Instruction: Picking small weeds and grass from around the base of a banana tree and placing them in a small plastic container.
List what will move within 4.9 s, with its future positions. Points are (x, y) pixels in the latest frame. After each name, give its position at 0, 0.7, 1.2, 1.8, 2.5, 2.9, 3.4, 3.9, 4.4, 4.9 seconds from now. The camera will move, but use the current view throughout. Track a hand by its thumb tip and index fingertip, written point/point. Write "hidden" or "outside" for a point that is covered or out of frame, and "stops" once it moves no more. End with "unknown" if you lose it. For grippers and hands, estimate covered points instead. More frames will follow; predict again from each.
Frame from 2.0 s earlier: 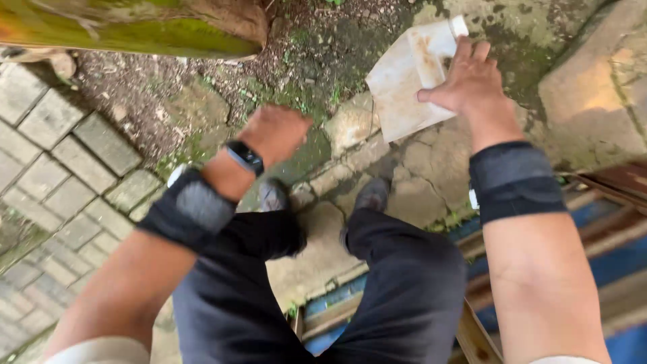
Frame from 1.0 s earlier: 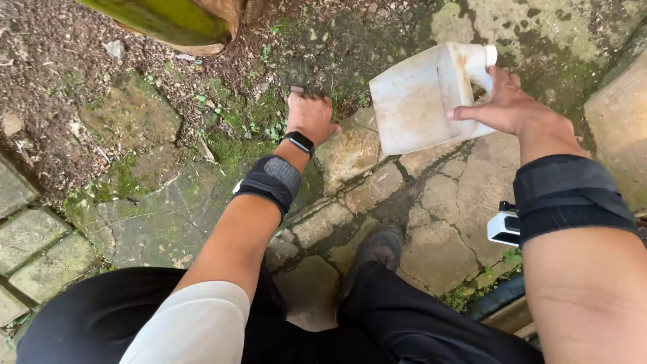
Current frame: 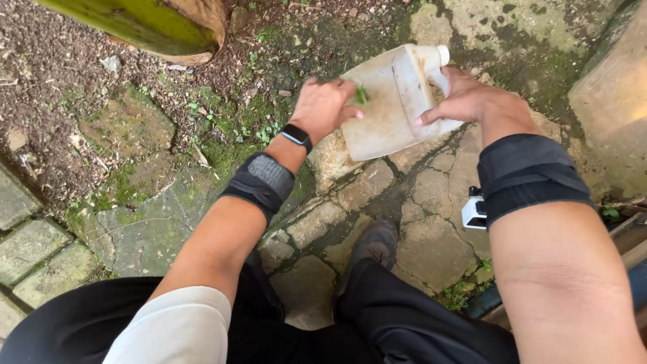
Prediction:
white cut-open plastic jug: (396, 101) (403, 88) (408, 91) (399, 109) (453, 126) (463, 139) (468, 144) (374, 125) (402, 113) (426, 138)
grass tuft: (361, 95) (380, 86) (383, 91) (402, 107) (420, 124) (430, 131) (434, 136) (403, 123) (368, 109) (393, 136)
left hand: (362, 117)/(349, 98) (311, 142)/(297, 140) (369, 102)/(352, 105) (411, 98)/(424, 102) (300, 189)/(293, 186) (295, 179)/(291, 175) (288, 172)/(281, 172) (330, 164)/(346, 143) (262, 159)/(252, 142) (257, 150)/(242, 144)
right hand: (419, 127)/(449, 68) (438, 112)/(465, 49) (442, 115)/(468, 49) (436, 137)/(451, 77) (483, 148)/(511, 83) (493, 157)/(494, 116) (502, 165)/(503, 127) (412, 137)/(426, 108) (427, 131)/(458, 62) (455, 163)/(494, 96)

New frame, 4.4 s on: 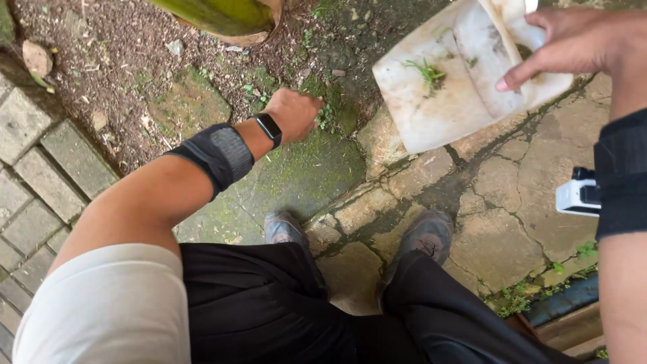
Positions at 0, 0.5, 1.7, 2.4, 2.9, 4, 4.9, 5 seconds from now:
white cut-open plastic jug: (467, 75) (488, 102) (419, 53) (482, 94) (486, 108) (440, 65) (447, 68) (449, 69)
grass tuft: (429, 73) (451, 101) hidden (448, 96) (453, 108) hidden (413, 77) (416, 76)
small-leaved weed clump: (326, 114) (308, 105) hidden (472, 124) (475, 137) hidden (447, 99) (449, 99)
left hand: (315, 129)/(304, 112) (307, 120)/(291, 115) (433, 101)/(428, 89) (360, 107)/(363, 101) (314, 141)/(310, 112) (434, 102)/(428, 84) (353, 79)/(352, 79) (323, 80)/(330, 71)
right hand: (497, 93)/(534, 15) (522, 126)/(570, 53) (469, 93)/(473, 2) (521, 115)/(540, 59) (526, 130)/(554, 69) (477, 85)/(478, 11) (482, 79)/(497, 8) (485, 81)/(503, 9)

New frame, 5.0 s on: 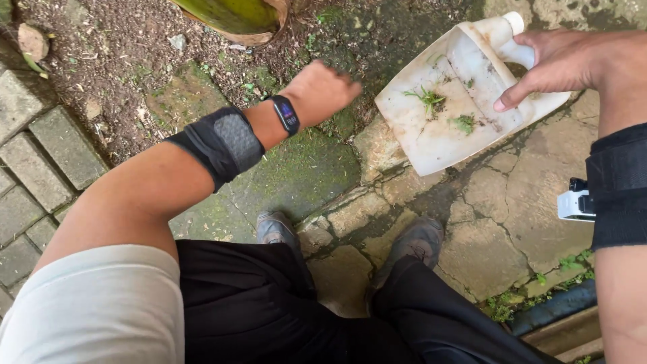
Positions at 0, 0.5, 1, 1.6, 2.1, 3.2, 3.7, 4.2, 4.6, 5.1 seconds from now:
white cut-open plastic jug: (465, 95) (472, 106) (445, 103) (443, 85) (418, 85) hidden hidden (357, 110) (350, 115) (376, 119)
grass tuft: (430, 99) (435, 109) (411, 107) (418, 86) (394, 81) hidden hidden (333, 107) (326, 109) (352, 111)
small-leaved weed clump: (464, 123) (468, 136) (445, 127) (444, 113) (423, 110) hidden hidden (351, 130) (347, 139) (371, 141)
left hand: (332, 97)/(339, 89) (323, 112)/(311, 103) (381, 94)/(367, 95) (326, 89)/(305, 84) (306, 116)/(300, 111) (278, 133)/(263, 141) (265, 140)/(266, 144) (281, 119)/(280, 117) (311, 137)/(315, 125) (301, 113)/(288, 111)
right hand: (502, 111)/(528, 36) (503, 128)/(536, 55) (473, 117)/(494, 41) (480, 107)/(511, 37) (452, 107)/(493, 32) unknown

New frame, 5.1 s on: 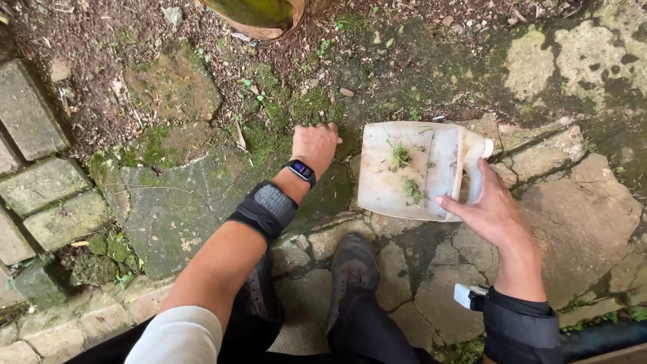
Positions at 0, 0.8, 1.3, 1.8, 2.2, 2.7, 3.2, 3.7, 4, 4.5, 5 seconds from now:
white cut-open plastic jug: (423, 170) (435, 192) (433, 190) (429, 185) (421, 195) (411, 189) (405, 176) (418, 184) (419, 188) (415, 181) (413, 184)
grass tuft: (399, 155) (413, 180) (409, 175) (407, 168) (401, 180) (395, 174) (389, 160) (402, 166) (403, 168) (403, 160) (400, 161)
small-leaved weed clump: (411, 190) (420, 208) (419, 207) (418, 203) (410, 211) (409, 209) (398, 195) (406, 201) (407, 205) (404, 197) (401, 197)
left hand: (339, 139)/(326, 132) (394, 186)/(400, 175) (336, 159)/(328, 150) (357, 156)/(361, 148) (365, 171)/(370, 158) (309, 145)/(296, 148) (339, 138)/(335, 139) (356, 108)/(346, 99) (329, 68)/(332, 40) (379, 106)/(399, 108) (362, 31)/(354, 16)
right hand: (435, 202)/(485, 159) (446, 225)/(497, 184) (445, 224)/(493, 180) (443, 219)/(493, 175) (432, 224)/(485, 181) (427, 223)/(473, 180) (418, 211)/(467, 169) (423, 218)/(477, 189) (426, 224)/(479, 193) (422, 220)/(476, 190) (419, 220)/(472, 189)

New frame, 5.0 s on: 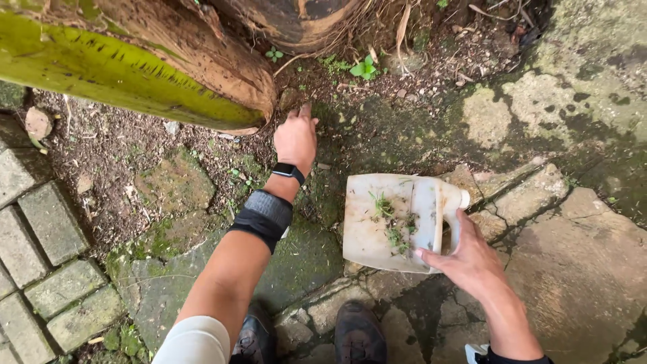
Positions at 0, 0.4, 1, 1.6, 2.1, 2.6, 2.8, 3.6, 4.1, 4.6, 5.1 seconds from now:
white cut-open plastic jug: (402, 222) (402, 217) (402, 184) (404, 184) (410, 180) (419, 185) (418, 189) (421, 190) (417, 171) (431, 169) (423, 176)
grass tuft: (383, 205) (382, 200) (392, 168) (390, 167) (396, 162) (406, 169) (405, 173) (407, 173) hidden hidden hidden
small-leaved weed clump: (395, 238) (396, 232) (393, 199) (393, 199) (399, 195) hidden hidden hidden hidden hidden hidden
broad-leaved seedling: (364, 68) (364, 68) (364, 68) (356, 72) (384, 95) (408, 210) (409, 211) (415, 213) hidden hidden hidden
feathery weed sprig: (336, 65) (336, 65) (336, 65) (336, 65) (336, 65) (336, 65) (336, 65) (373, 100) (410, 165) hidden hidden
left hand: (315, 118)/(307, 110) (302, 116)/(305, 109) (362, 121)/(351, 105) (354, 82)/(344, 74) (367, 99)/(372, 97) (384, 138)/(379, 126) (348, 91)/(326, 88) (363, 106)/(364, 106) (393, 183)/(390, 175) (350, 85)/(355, 72) (349, 86)/(354, 75)
right hand: (416, 256)/(464, 212) (414, 252)/(464, 209) (405, 216)/(468, 191) (404, 221)/(471, 186) (407, 220)/(475, 182) (415, 221)/(481, 188) (415, 225)/(482, 190) (421, 228)/(490, 192) (419, 209)/(482, 175) (426, 203)/(497, 183) (425, 212)/(492, 186)

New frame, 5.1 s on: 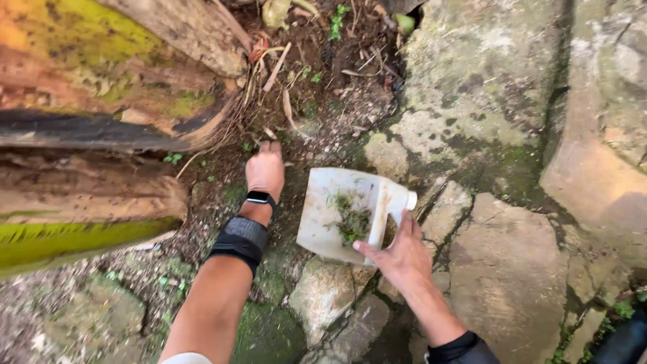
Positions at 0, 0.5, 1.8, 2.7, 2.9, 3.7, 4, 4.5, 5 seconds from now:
white cut-open plastic jug: (352, 215) (371, 202) (371, 203) (341, 208) (337, 215) (289, 252) (286, 246) (286, 244) (276, 231)
left hand: (276, 154)/(278, 145) (339, 217)/(328, 199) (345, 222)/(337, 224) (359, 257)/(360, 248) (324, 257)/(322, 245) (273, 271)/(242, 230) (269, 259)/(251, 223) (277, 254)/(253, 233) (288, 250)/(247, 235)
right hand: (360, 248)/(413, 209) (370, 238)/(426, 202) (381, 238)/(434, 193) (376, 204)/(380, 168) (366, 201)/(353, 174) (292, 213)/(271, 213) (299, 160)/(305, 151) (293, 92)/(314, 89) (282, 184)/(298, 178)

